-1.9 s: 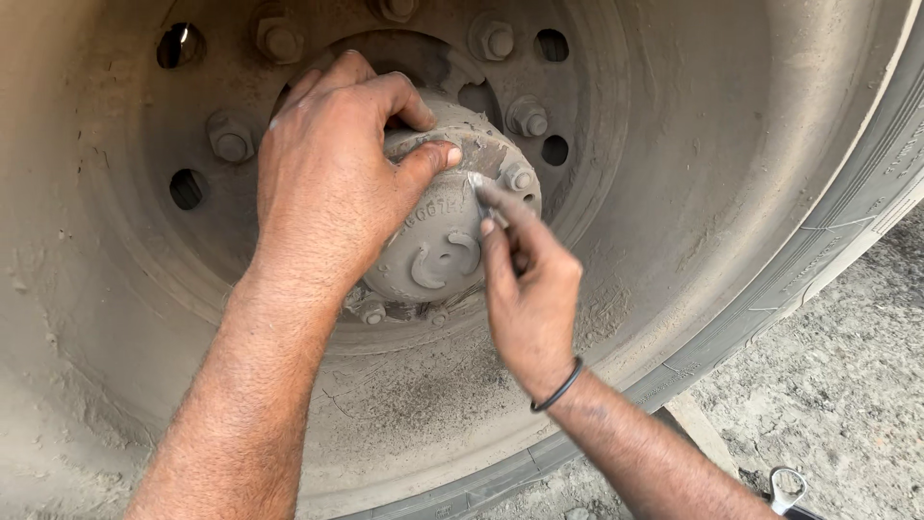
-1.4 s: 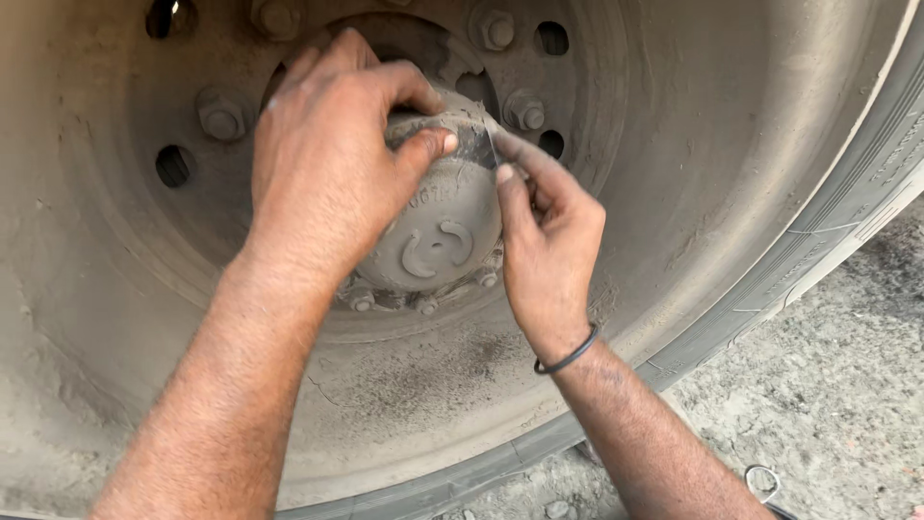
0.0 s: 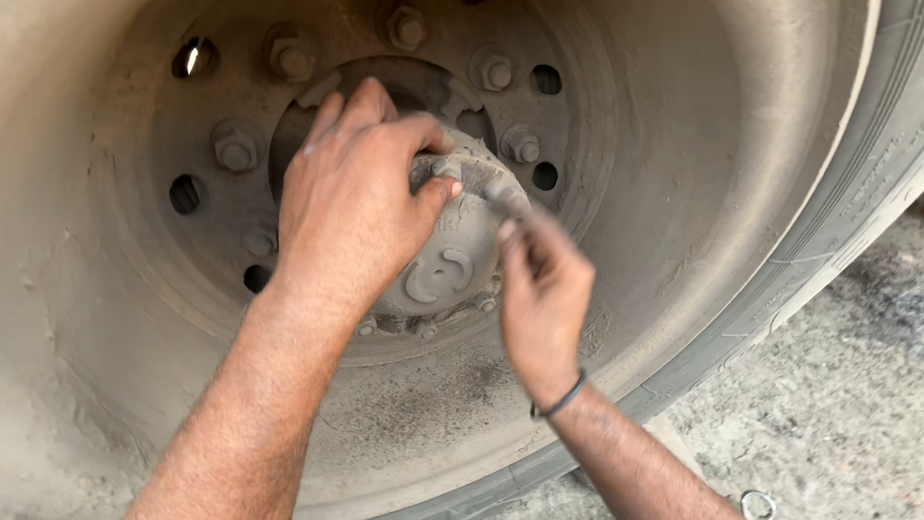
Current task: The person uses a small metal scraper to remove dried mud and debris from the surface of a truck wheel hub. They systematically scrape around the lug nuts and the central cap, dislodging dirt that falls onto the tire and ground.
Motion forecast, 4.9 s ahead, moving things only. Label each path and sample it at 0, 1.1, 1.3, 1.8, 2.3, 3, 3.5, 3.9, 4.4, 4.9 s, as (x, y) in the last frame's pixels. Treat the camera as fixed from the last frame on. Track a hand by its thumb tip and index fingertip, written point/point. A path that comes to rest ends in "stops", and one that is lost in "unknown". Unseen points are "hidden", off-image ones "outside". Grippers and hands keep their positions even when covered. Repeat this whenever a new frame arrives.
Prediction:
small metal scraper with black handle: (513, 217) (513, 203) (496, 234) (492, 232) (494, 225) (561, 178) (541, 235) (531, 242) (529, 232) (534, 242)
left hand: (457, 198)/(437, 147) (470, 192)/(453, 145) (472, 190)/(457, 144) (471, 186)/(456, 145) (471, 187)/(458, 142) (469, 190)/(452, 145) (464, 188)/(447, 147) (465, 189)/(445, 148) (463, 197)/(444, 150) (461, 190)/(440, 143)
right hand: (509, 226)/(506, 199) (508, 229)/(505, 237) (499, 248)/(479, 269) (502, 242)/(484, 256) (502, 224)/(486, 245) (566, 193)/(544, 199) (552, 247)/(558, 225) (538, 252)/(531, 240) (542, 241)/(532, 225) (536, 239)/(532, 218)

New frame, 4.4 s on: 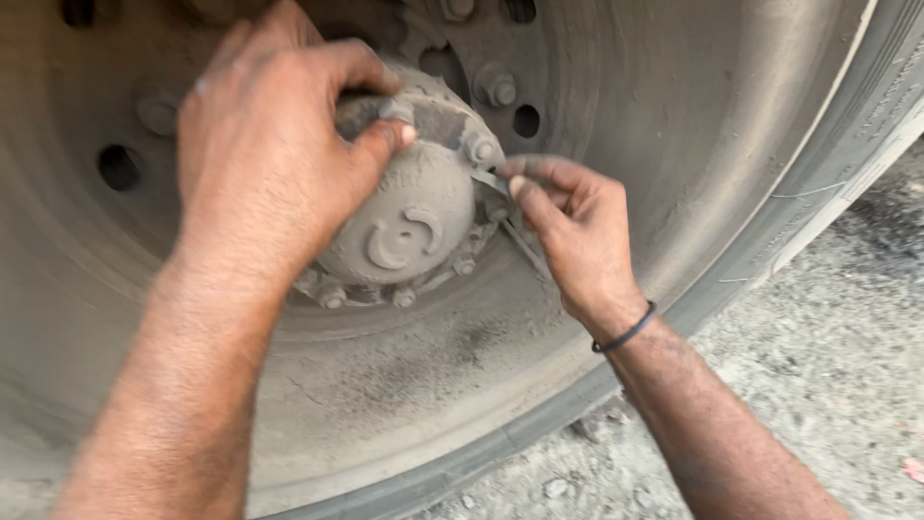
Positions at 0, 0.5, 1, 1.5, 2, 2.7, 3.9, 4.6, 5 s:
small metal scraper with black handle: (501, 185) (506, 196) (496, 181) (505, 186) (500, 180) (516, 180) (519, 183) (514, 166) (520, 164)
right hand: (516, 194)/(504, 176) (508, 192)/(503, 168) (513, 195)/(502, 178) (507, 187)/(498, 168) (507, 183)/(500, 165) (524, 178)/(515, 161) (525, 175)/(513, 161) (529, 174)/(519, 159) (525, 171)/(529, 157)

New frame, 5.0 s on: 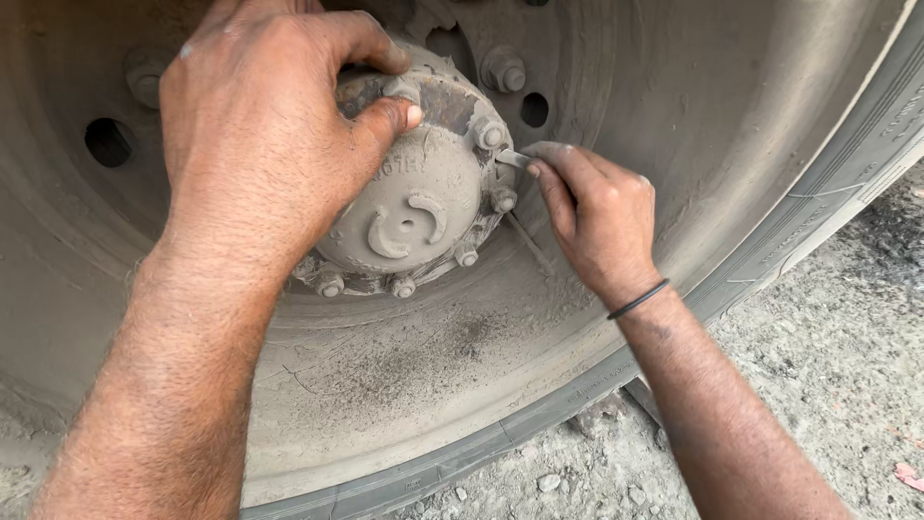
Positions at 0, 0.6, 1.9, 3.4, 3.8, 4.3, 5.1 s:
small metal scraper with black handle: (525, 163) (518, 186) (527, 135) (515, 185) (529, 168) (521, 177) (529, 181)
right hand: (531, 171)/(535, 157) (523, 182)/(522, 168) (536, 146)/(549, 145) (518, 174)/(536, 172) (518, 164)/(531, 168) (532, 168)/(547, 170) (530, 194)/(544, 187)

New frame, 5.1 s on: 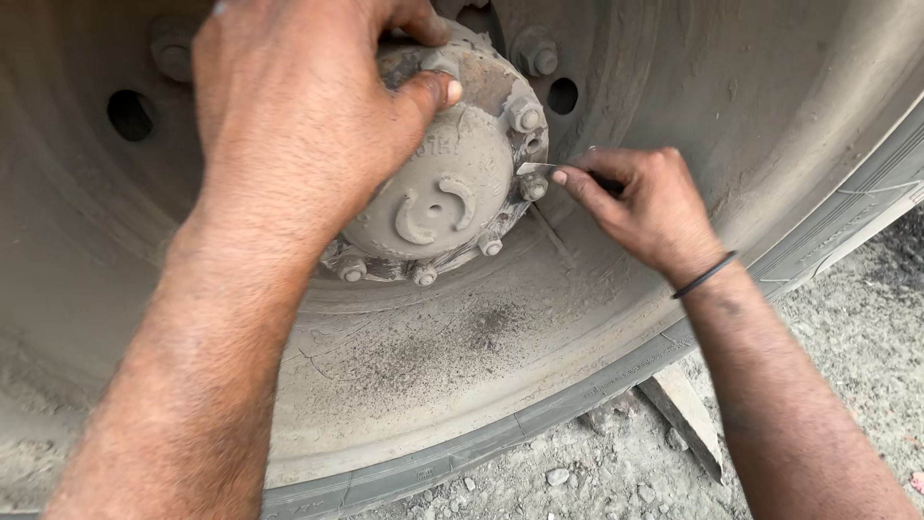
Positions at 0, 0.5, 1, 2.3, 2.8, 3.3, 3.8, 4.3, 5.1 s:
small metal scraper with black handle: (554, 169) (568, 177) (567, 123) (541, 149) (570, 150) (545, 131) (546, 127) (554, 151) (550, 135)
left hand: (451, 93)/(420, 38) (446, 99)/(415, 51) (448, 93)/(411, 51) (437, 106)/(406, 54) (437, 107)/(407, 57) (455, 95)/(427, 48) (446, 103)/(415, 49) (447, 100)/(415, 40) (439, 104)/(411, 53)
right hand: (556, 182)/(569, 176) (574, 188)/(588, 183) (575, 129)/(588, 127) (559, 143)/(554, 124) (568, 152)/(567, 149) (551, 142)/(559, 123) (554, 139)/(560, 124) (561, 149)/(567, 138) (561, 140)/(570, 122)

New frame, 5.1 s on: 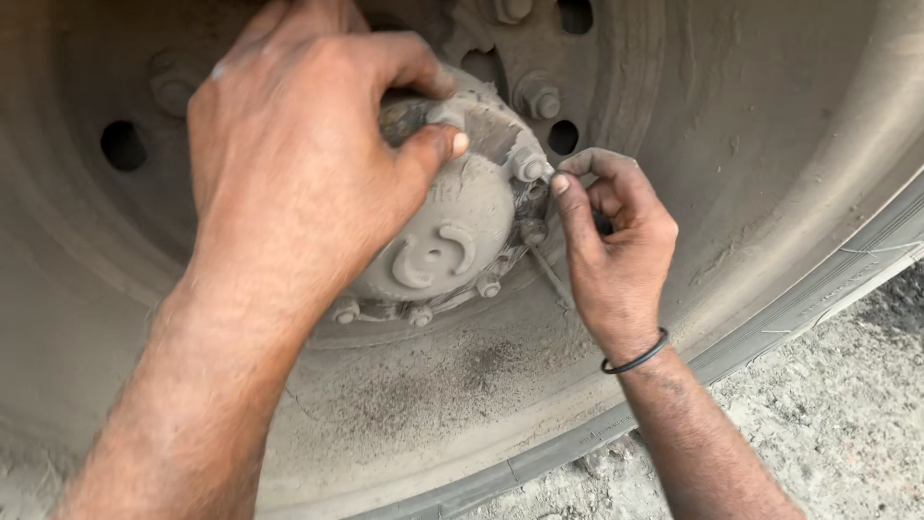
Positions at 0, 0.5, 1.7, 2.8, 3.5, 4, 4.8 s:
small metal scraper with black handle: (554, 178) (513, 135) (527, 153) (531, 212) (524, 222) (525, 215) (516, 191)
left hand: (444, 149)/(418, 98) (449, 145)/(417, 89) (450, 146)/(417, 101) (441, 150)/(410, 92) (380, 125)/(409, 83) (376, 90)/(391, 67) (436, 118)/(414, 93)
right hand: (565, 184)/(575, 166) (522, 138)/(538, 118) (556, 147)/(536, 131) (540, 240)/(533, 202) (541, 247)/(543, 210) (532, 232)/(530, 205) (516, 213)/(517, 195)

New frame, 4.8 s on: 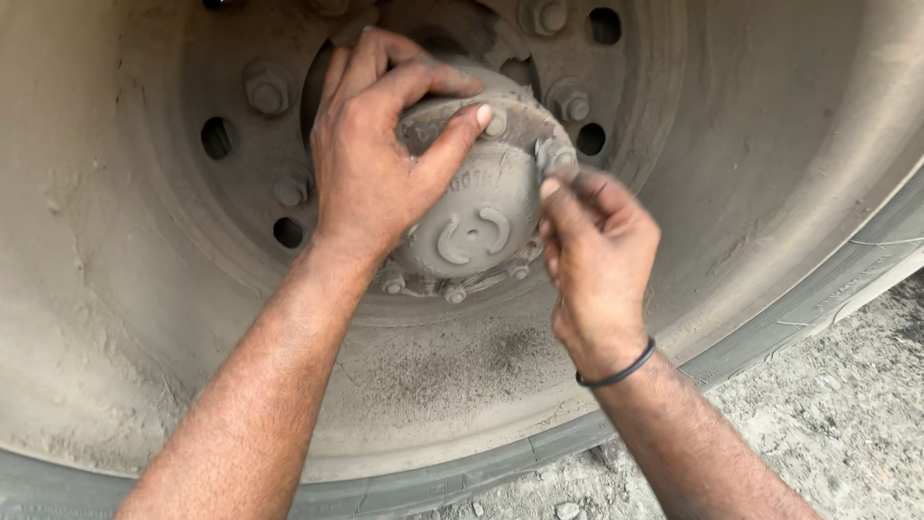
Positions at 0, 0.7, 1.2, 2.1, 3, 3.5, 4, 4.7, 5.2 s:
small metal scraper with black handle: (544, 173) (562, 138) (543, 216) (530, 235) (524, 212) (519, 250) (517, 252) (546, 229) (536, 188)
left hand: (481, 108)/(464, 88) (478, 114)/(463, 99) (460, 103)/(461, 91) (465, 108)/(464, 95) (488, 135)/(458, 95) (491, 130)/(460, 97) (491, 129)/(461, 93) (494, 129)/(464, 94) (503, 128)/(462, 97)
right hand: (543, 192)/(544, 178) (554, 154)/(574, 169) (549, 231)/(544, 212) (533, 237)/(524, 222) (528, 240)/(526, 219) (529, 255)/(528, 233) (522, 275)/(524, 252) (553, 248)/(554, 226) (551, 206)/(553, 180)

